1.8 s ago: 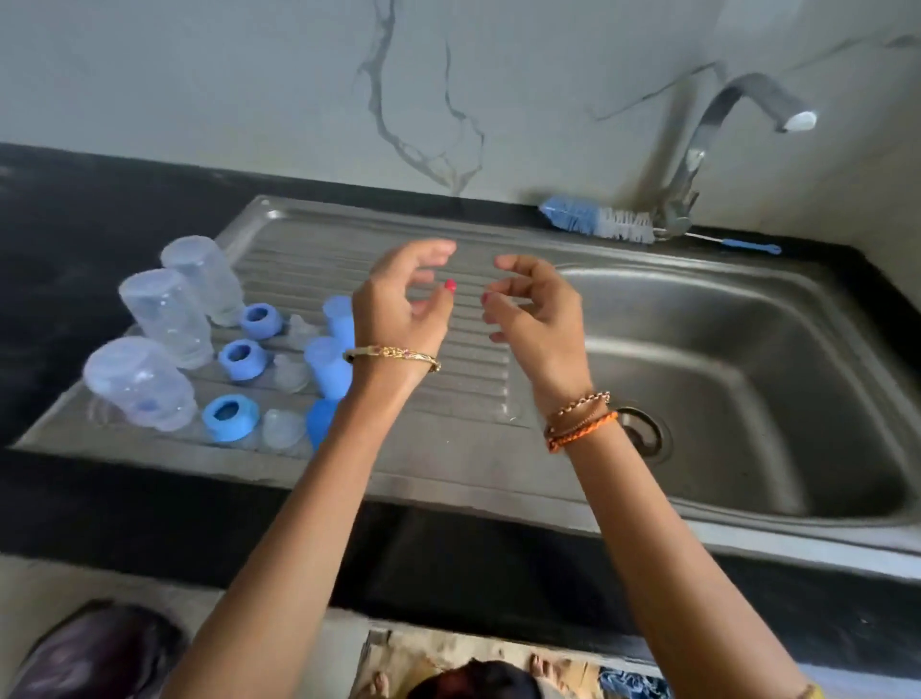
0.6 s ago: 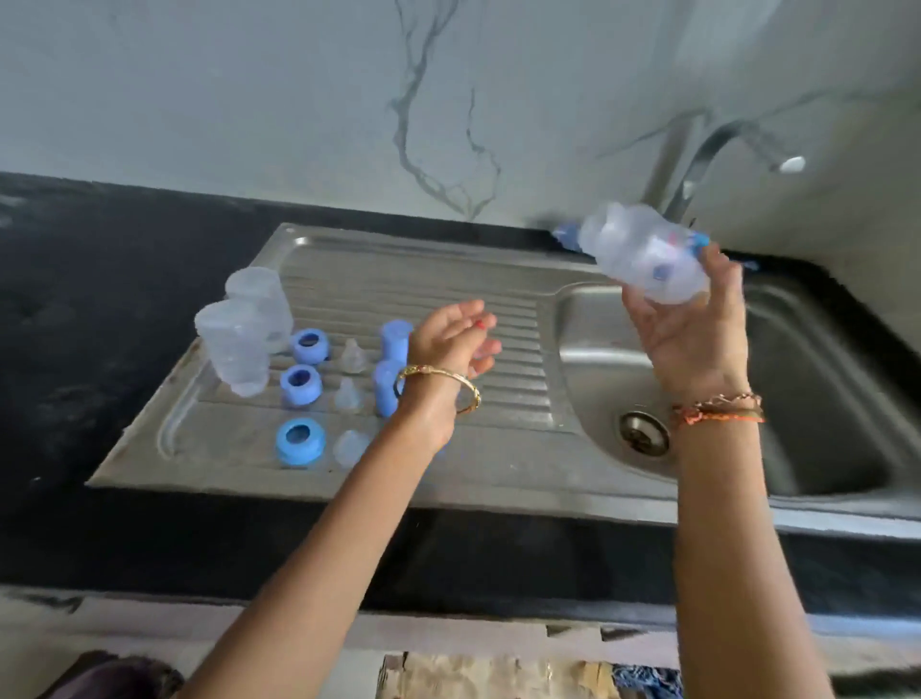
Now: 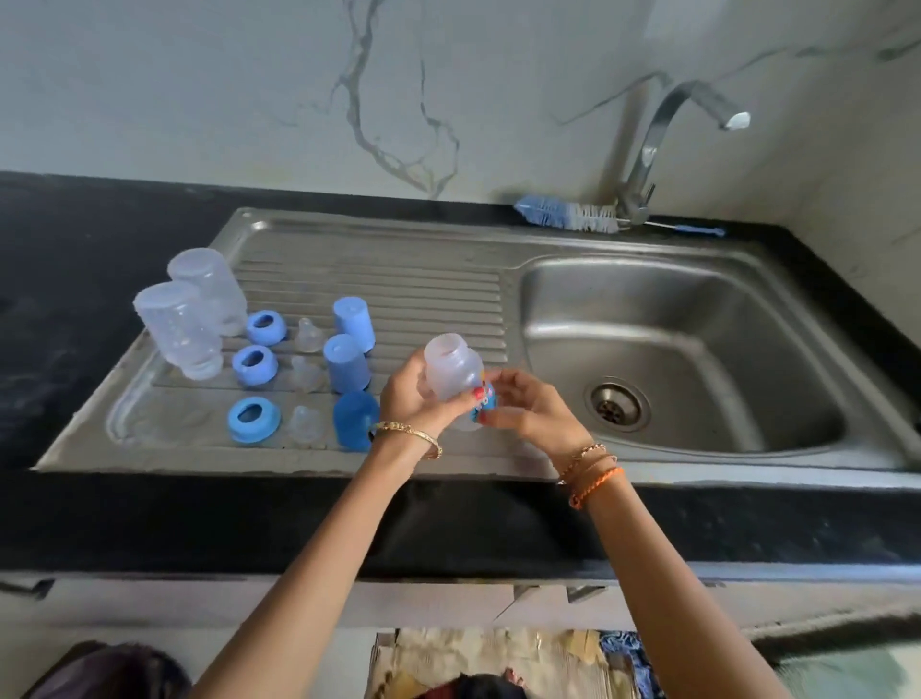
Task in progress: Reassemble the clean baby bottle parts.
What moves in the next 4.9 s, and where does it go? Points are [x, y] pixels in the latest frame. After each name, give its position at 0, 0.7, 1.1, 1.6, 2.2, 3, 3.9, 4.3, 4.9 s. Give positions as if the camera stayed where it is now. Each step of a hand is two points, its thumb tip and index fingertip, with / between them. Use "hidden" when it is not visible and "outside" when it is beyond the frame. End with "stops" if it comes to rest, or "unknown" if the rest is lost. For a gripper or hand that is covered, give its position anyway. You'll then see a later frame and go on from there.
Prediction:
small printed baby bottle: [456, 378] [450, 403] stops
bright blue collar ring: [253, 419] [253, 419] [253, 419] [256, 421] [423, 245] [228, 364] [452, 265] [471, 245] [487, 244]
clear bottle nipple: [304, 424] [304, 424] [304, 424] [304, 424] [304, 424] [305, 425] [563, 277] [533, 238] [496, 251]
left hand: [484, 389]/[452, 350] [464, 423]/[423, 349] [198, 415]/[194, 372] [188, 406]/[183, 372] [267, 310]/[276, 306] [195, 324]/[232, 336] [467, 259]/[452, 241] [499, 266]/[481, 222] [480, 257]/[498, 223]
right hand: [468, 420]/[476, 385] [493, 418]/[482, 362] [277, 391]/[235, 363] [249, 419]/[246, 383] [407, 257]/[429, 226] [280, 401]/[289, 384] [568, 286]/[565, 275] [528, 228]/[531, 221] [495, 244]/[504, 231]

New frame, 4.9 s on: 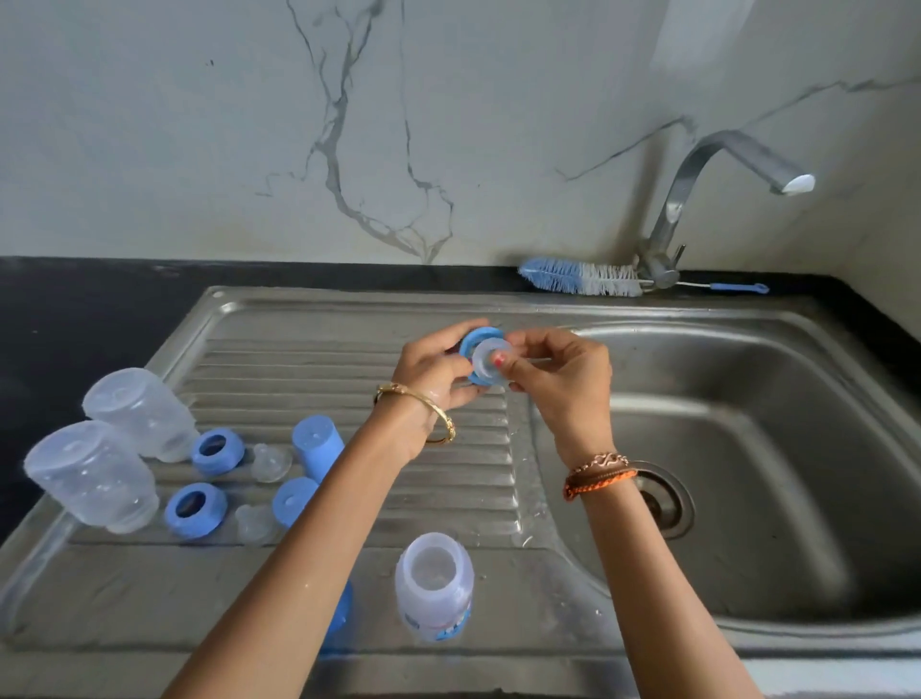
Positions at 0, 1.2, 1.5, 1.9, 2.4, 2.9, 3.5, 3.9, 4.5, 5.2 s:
small printed baby bottle: [433, 587] [433, 587] [433, 587] [433, 587] [433, 587] [433, 587] [433, 587] [433, 587] [445, 570] [443, 552]
bright blue collar ring: [481, 350] [486, 368] [515, 369] [502, 374] [500, 366] [499, 370] [516, 397] [516, 472] [591, 469] [455, 537]
clear bottle nipple: [492, 359] [488, 371] [515, 371] [503, 375] [500, 369] [499, 371] [516, 393] [521, 458] [606, 458] [492, 522]
left hand: [472, 368]/[493, 325] [474, 358]/[481, 341] [505, 364]/[513, 340] [492, 372]/[501, 342] [493, 347]/[497, 338] [490, 357]/[495, 344] [505, 378]/[505, 349] [495, 509]/[477, 455] [484, 595]/[440, 507] [485, 580]/[443, 500]
right hand: [491, 353]/[501, 340] [493, 365]/[482, 352] [524, 365]/[508, 348] [507, 379]/[498, 357] [518, 352]/[511, 382] [498, 381]/[493, 357] [517, 402]/[500, 372] [506, 436]/[512, 418] [610, 433]/[580, 382] [438, 550]/[455, 485]

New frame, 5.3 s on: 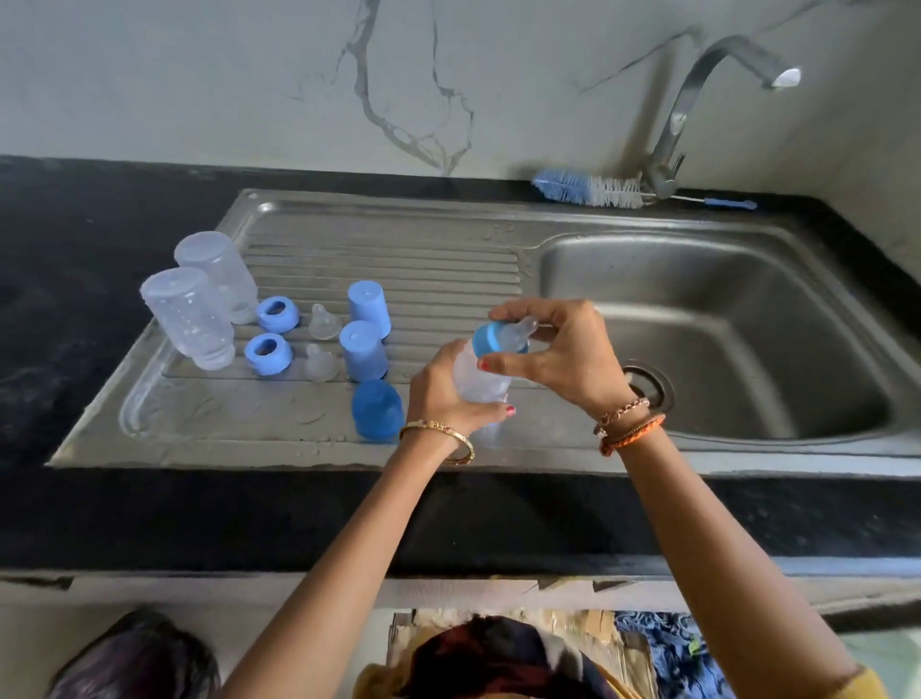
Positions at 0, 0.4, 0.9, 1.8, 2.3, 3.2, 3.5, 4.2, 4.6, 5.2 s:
small printed baby bottle: [479, 378] [488, 356] [524, 316] [536, 305] [526, 292] [536, 315] [539, 327] [519, 323] [536, 332] [474, 309]
bright blue collar ring: [494, 343] [509, 329] [547, 284] [552, 271] [549, 259] [572, 292] [575, 296] [553, 292] [569, 300] [485, 268]
clear bottle nipple: [518, 333] [532, 317] [566, 267] [579, 260] [562, 240] [596, 275] [597, 283] [570, 284] [586, 288] [498, 233]
left hand: [513, 401]/[480, 349] [532, 383]/[494, 342] [559, 327]/[527, 289] [560, 328]/[545, 301] [555, 319]/[540, 296] [544, 360]/[548, 335] [550, 376]/[554, 346] [544, 356]/[537, 314] [568, 381]/[554, 341] [534, 328]/[491, 301]
right hand: [476, 361]/[487, 315] [493, 355]/[494, 303] [522, 298]/[538, 260] [523, 291]/[512, 225] [542, 274]/[538, 232] [549, 309]/[570, 282] [540, 306]/[581, 303] [521, 297]/[531, 265] [546, 282]/[544, 297] [581, 244]/[526, 264]

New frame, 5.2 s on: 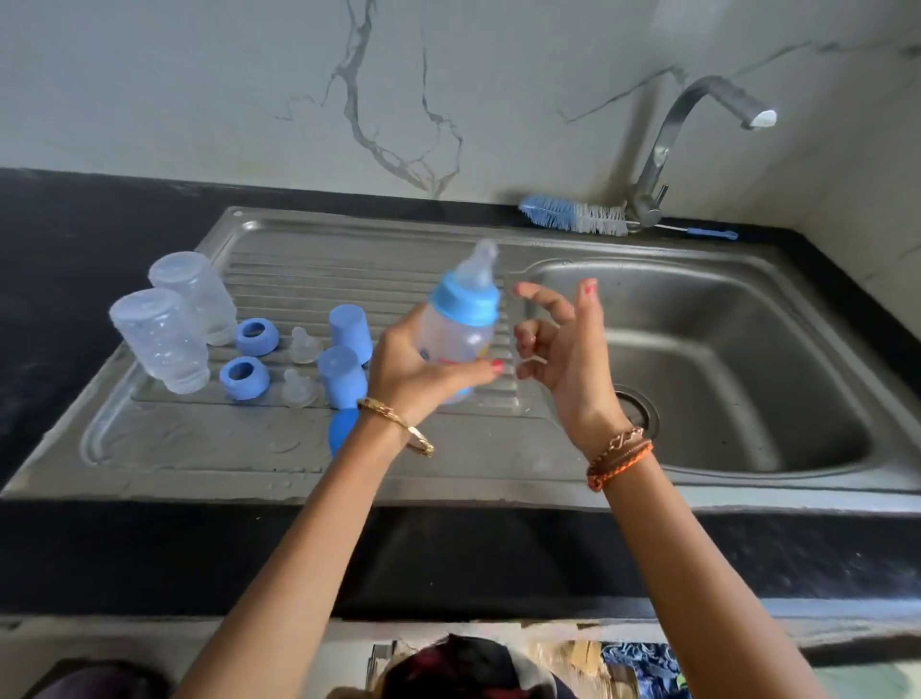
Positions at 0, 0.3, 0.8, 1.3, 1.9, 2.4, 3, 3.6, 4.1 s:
small printed baby bottle: [453, 340] [311, 360] [373, 375] [490, 324] [515, 318] [511, 299] [509, 295] [519, 298] [512, 304]
bright blue collar ring: [466, 298] [300, 310] [373, 328] [494, 285] [537, 301] [544, 292] [550, 292] hidden hidden
clear bottle nipple: [479, 264] [293, 273] [373, 293] [498, 256] [558, 287] hidden hidden hidden hidden
dark blue domed cap: [343, 431] [343, 431] [453, 413] [677, 187] [624, 245] [576, 278] [582, 278] [585, 283] [575, 280]
left hand: [515, 361]/[471, 332] [361, 357]/[333, 338] [423, 381]/[392, 352] [533, 345]/[502, 324] [545, 338]/[505, 294] [537, 341]/[521, 269] [538, 333]/[515, 273] [559, 323]/[519, 268] [524, 341]/[506, 289]
right hand: [562, 277]/[508, 294] [348, 447]/[373, 400] [434, 415]/[462, 379] [685, 184]/[675, 161] [617, 243]/[618, 239] [562, 303]/[574, 259] [561, 303]/[569, 253] [556, 272]/[563, 274] [539, 289]/[554, 275]

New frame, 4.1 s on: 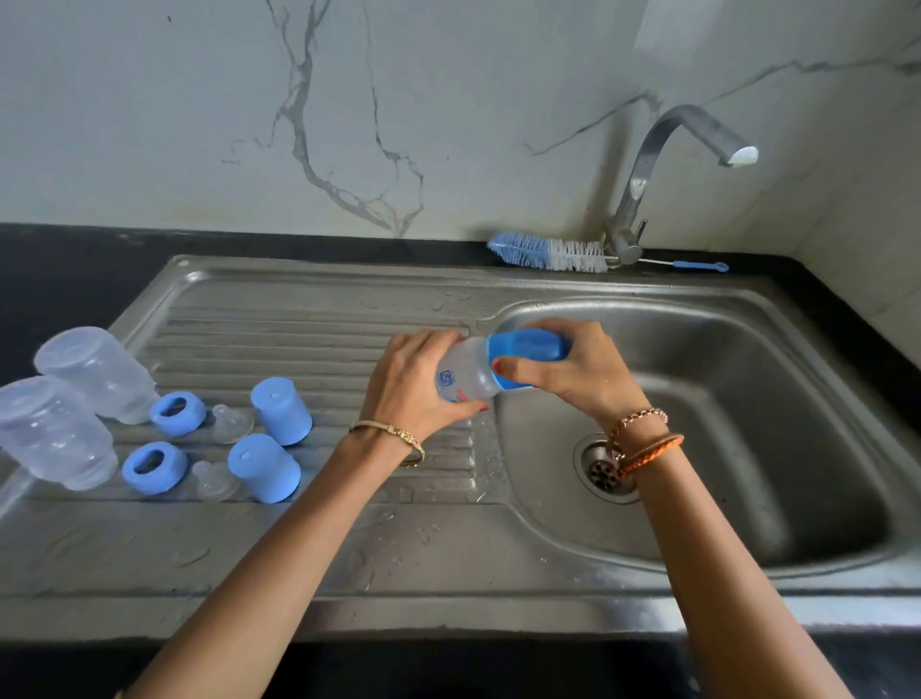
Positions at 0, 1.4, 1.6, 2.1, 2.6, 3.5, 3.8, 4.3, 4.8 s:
small printed baby bottle: [465, 370] [457, 344] [461, 348] [443, 285] [431, 277] [431, 287] stops
dark blue domed cap: [527, 353] [504, 312] [500, 313] [441, 225] [440, 240] [428, 244] stops
left hand: [480, 413]/[457, 354] [503, 366]/[469, 326] [511, 362]/[472, 331] [478, 303]/[434, 271] [444, 279]/[427, 247] [427, 289]/[401, 254] [411, 287]/[398, 261] [261, 347]/[257, 328] outside
right hand: [488, 362]/[506, 344] [485, 353]/[487, 303] [474, 342]/[495, 311] [500, 261]/[489, 246] [434, 289]/[438, 267] [434, 295]/[448, 273] [448, 297]/[459, 270] [343, 353]/[339, 321] [23, 444]/[57, 366]

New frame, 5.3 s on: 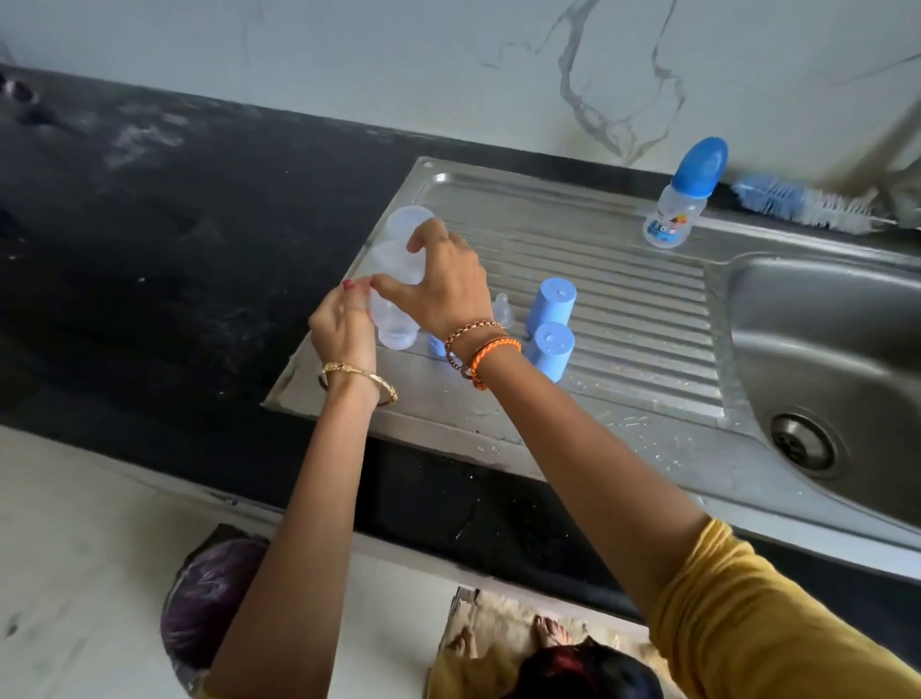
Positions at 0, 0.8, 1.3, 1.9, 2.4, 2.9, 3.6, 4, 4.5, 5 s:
plain clear baby bottle: [393, 298] [808, 303] [713, 294] [656, 403] [675, 405] stops
pale blue collar ring: [436, 347] [436, 347] [436, 347] [436, 347] [436, 347] [440, 336] [585, 265] [426, 321] [437, 320] [640, 253]
clear bottle nipple: [495, 355] [495, 355] [495, 355] [495, 355] [495, 355] [495, 355] [495, 355] [495, 355] [494, 336] outside
left hand: [351, 282]/[371, 276] [686, 277]/[699, 270] [690, 298]/[701, 297] [638, 420]/[641, 374] [452, 342]/[460, 320] [395, 350]/[405, 323] [503, 287]/[536, 310] [406, 297]/[440, 311] [424, 296]/[443, 302] [633, 235]/[645, 239]
right hand: [370, 271]/[413, 244] [838, 282]/[867, 289] [729, 354]/[719, 316] [635, 447]/[654, 394] [591, 338]/[583, 292] [432, 342]/[436, 316] [568, 279]/[587, 212] [485, 324]/[489, 291] [489, 315]/[494, 298] outside

